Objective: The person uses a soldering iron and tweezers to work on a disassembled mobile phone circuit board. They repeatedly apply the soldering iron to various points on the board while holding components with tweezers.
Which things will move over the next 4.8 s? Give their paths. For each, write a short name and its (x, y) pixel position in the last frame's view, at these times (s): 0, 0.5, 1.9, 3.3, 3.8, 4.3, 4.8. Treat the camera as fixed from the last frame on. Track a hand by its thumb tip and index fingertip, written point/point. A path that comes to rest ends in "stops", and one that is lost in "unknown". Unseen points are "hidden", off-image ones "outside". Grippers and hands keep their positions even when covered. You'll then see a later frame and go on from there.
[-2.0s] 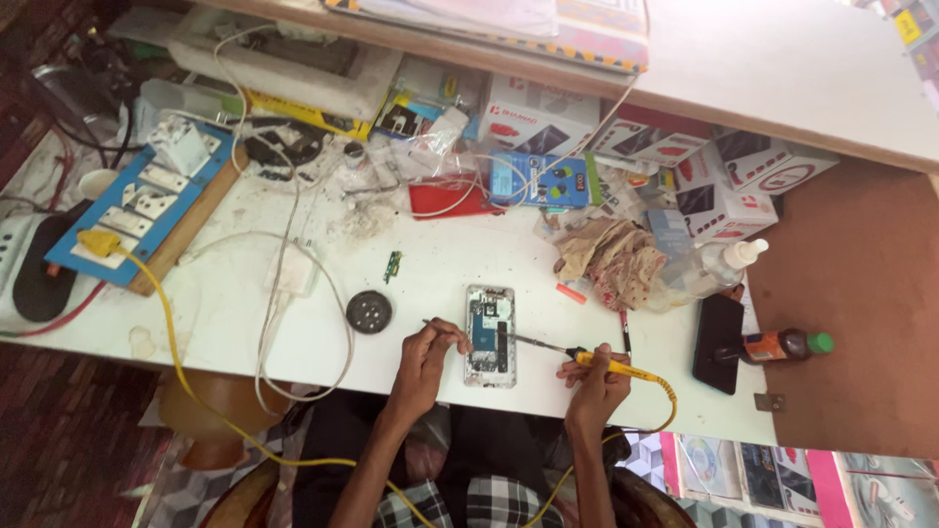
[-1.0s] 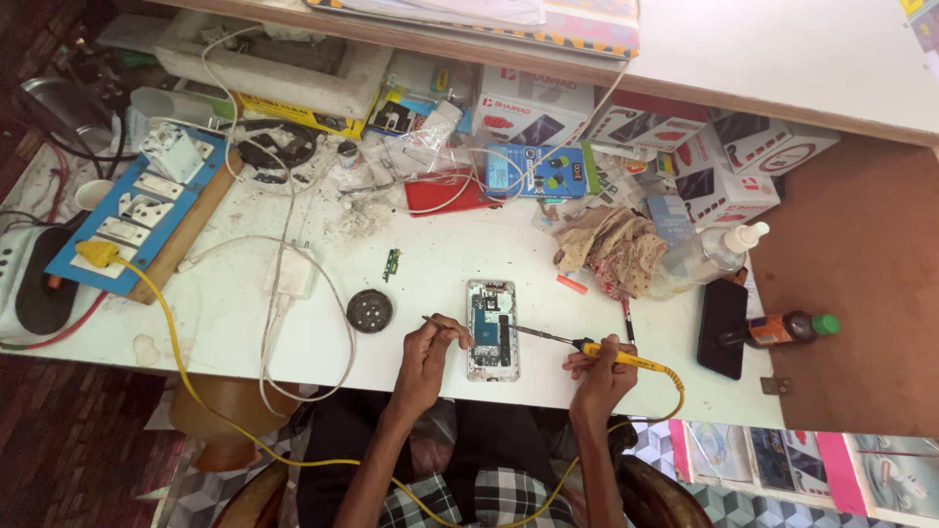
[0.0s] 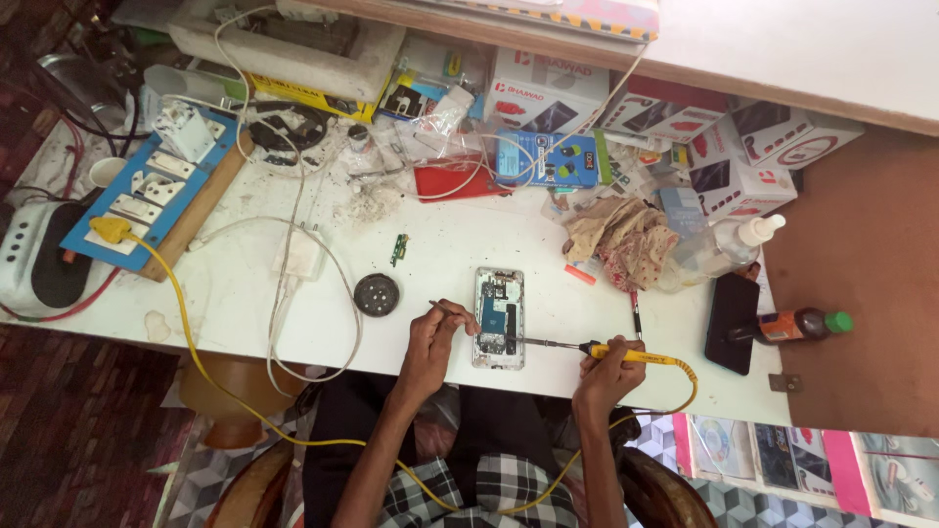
yellow soldering iron: (597, 351) (596, 352) (600, 343) (595, 347) (598, 350) (601, 343) (602, 331)

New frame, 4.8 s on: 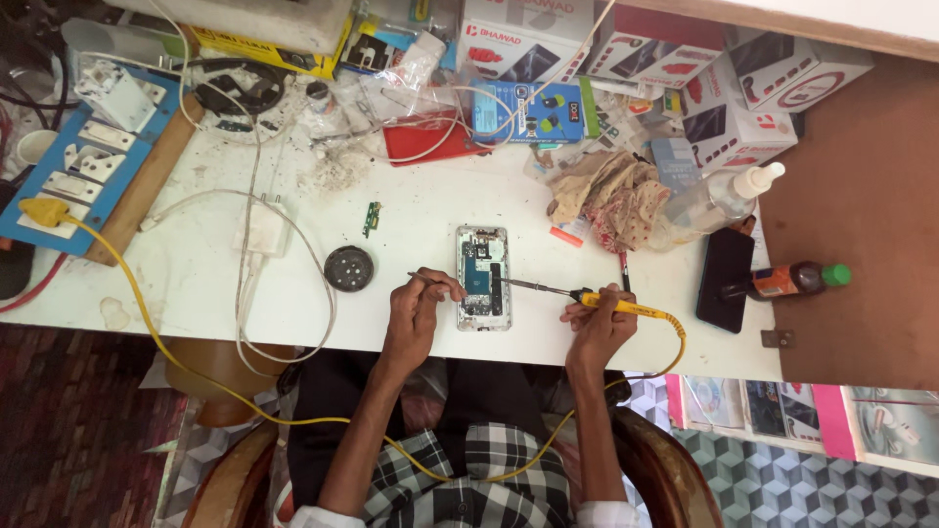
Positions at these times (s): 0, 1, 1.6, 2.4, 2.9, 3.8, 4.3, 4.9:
left hand: (439, 283)/(453, 296) (441, 283)/(455, 293) (441, 283)/(454, 293) (443, 284)/(456, 292) (448, 279)/(461, 289) (445, 273)/(458, 284) (440, 274)/(456, 284) (438, 270)/(450, 271)

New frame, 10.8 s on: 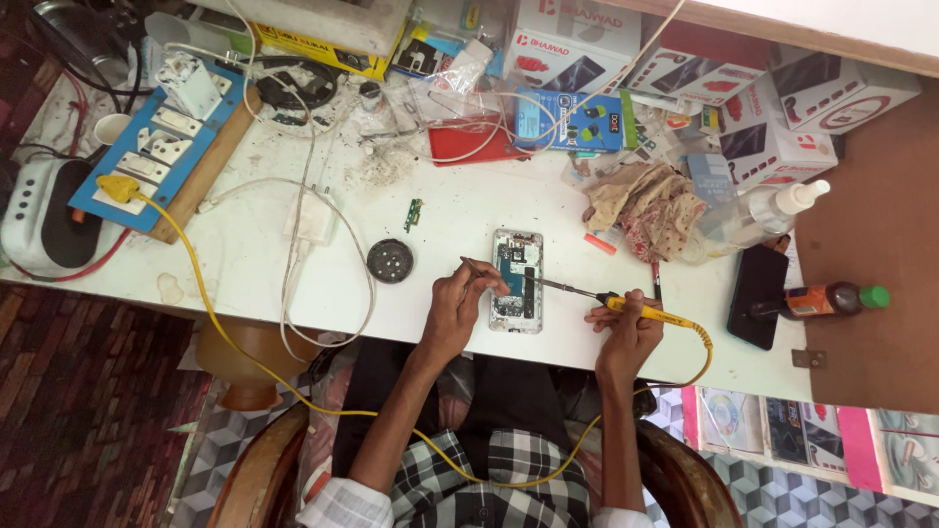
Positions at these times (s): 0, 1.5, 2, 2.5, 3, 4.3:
right hand: (639, 292)/(625, 301) (654, 298)/(635, 309) (655, 298)/(637, 310) (655, 303)/(641, 315) (645, 298)/(634, 306) (643, 295)/(630, 306)

